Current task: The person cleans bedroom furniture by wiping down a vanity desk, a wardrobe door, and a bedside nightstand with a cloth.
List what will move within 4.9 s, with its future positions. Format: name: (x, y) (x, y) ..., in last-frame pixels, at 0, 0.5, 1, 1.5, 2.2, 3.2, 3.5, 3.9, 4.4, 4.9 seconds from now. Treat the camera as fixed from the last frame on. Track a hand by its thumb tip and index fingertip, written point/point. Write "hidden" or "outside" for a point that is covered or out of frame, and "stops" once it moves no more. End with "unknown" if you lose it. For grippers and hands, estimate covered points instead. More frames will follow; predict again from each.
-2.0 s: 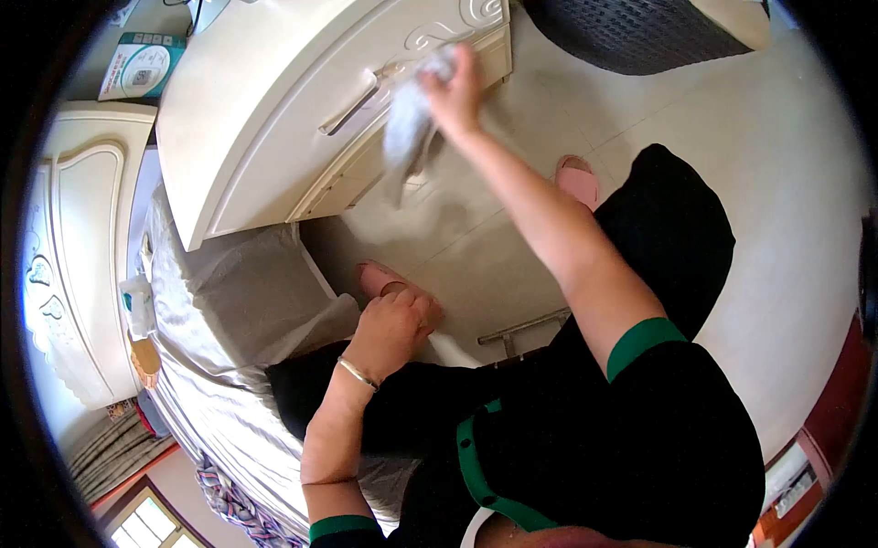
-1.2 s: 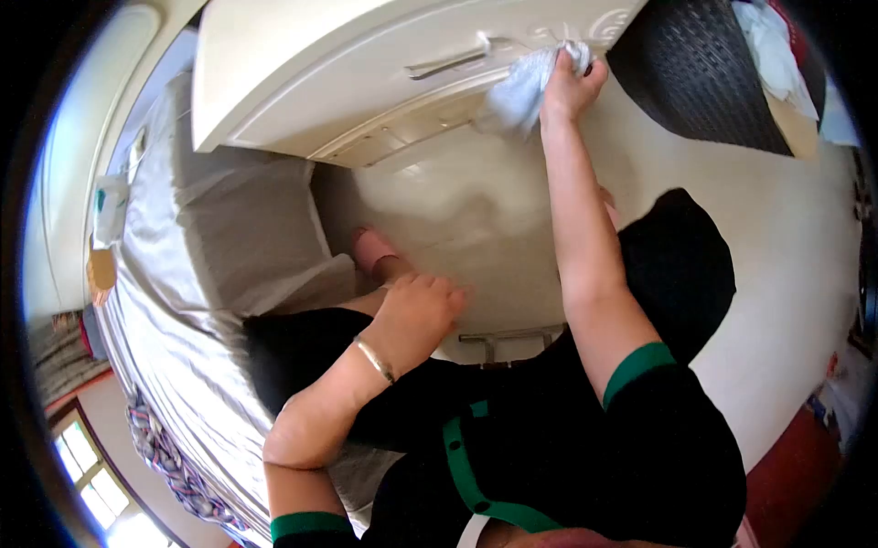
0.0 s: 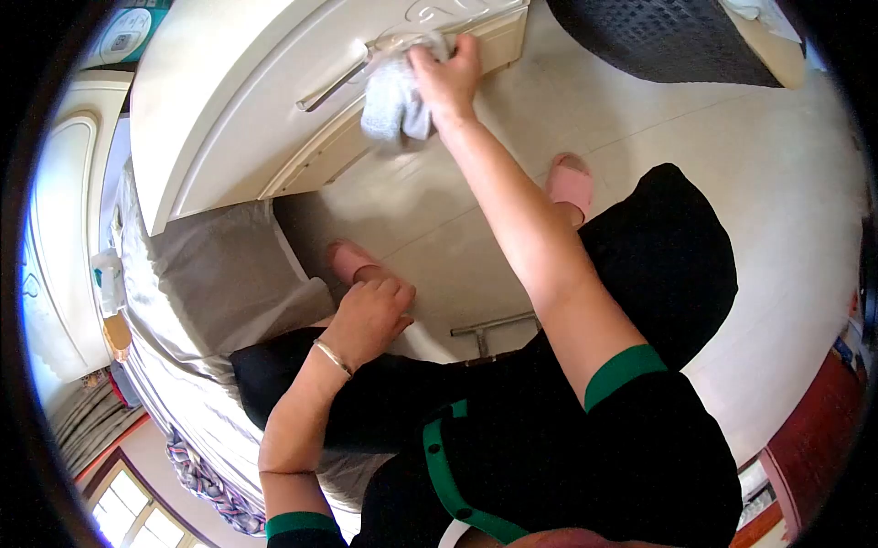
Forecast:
grey-white cloth with blue pattern: (395, 96) (415, 82) (381, 83) (392, 76) (429, 70) (351, 150) (386, 222) (444, 259) (457, 276) (429, 74)
left hand: (405, 318)/(408, 295) (408, 324)/(408, 302) (409, 330)/(411, 304) (411, 331)/(416, 303) (411, 333)/(417, 306) (356, 204)/(323, 155) (268, 207)/(274, 204) (187, 294)/(192, 279) (276, 298)/(288, 292) (385, 294)/(398, 293)
right hand: (419, 49)/(447, 44) (424, 46)/(448, 45) (397, 58)/(428, 53) (401, 47)/(429, 39) (429, 37)/(461, 33) (364, 82)/(341, 91) (370, 189)/(366, 162) (456, 188)/(459, 180) (431, 259)/(439, 243) (420, 33)/(429, 37)

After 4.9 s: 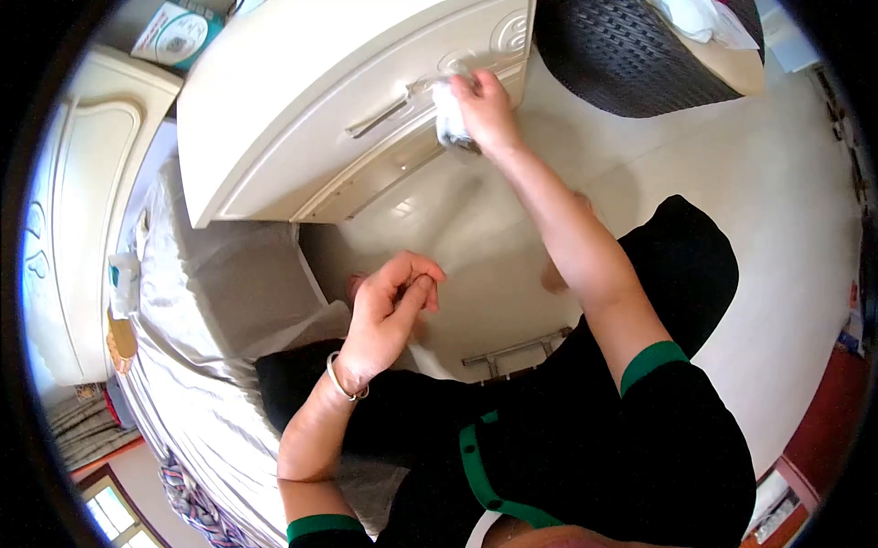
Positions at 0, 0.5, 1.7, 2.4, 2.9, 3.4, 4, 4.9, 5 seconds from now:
grey-white cloth with blue pattern: (454, 115) (490, 122) (413, 131) (416, 211) (455, 95) (458, 112) (447, 117) (448, 106) (452, 115)
left hand: (426, 281)/(437, 280) (420, 266)/(429, 265) (423, 224)/(410, 200) (385, 187)/(386, 173) (391, 248)/(398, 229) (410, 254)/(419, 236) (410, 258)/(419, 240) (422, 261)/(430, 245) (423, 259)/(430, 244)
right hand: (447, 81)/(452, 85) (442, 80)/(448, 73) (419, 94)/(416, 89) (399, 177)/(393, 157) (443, 83)/(455, 69) (446, 89)/(460, 77) (430, 89)/(444, 80) (443, 87)/(455, 82) (444, 85)/(456, 80)

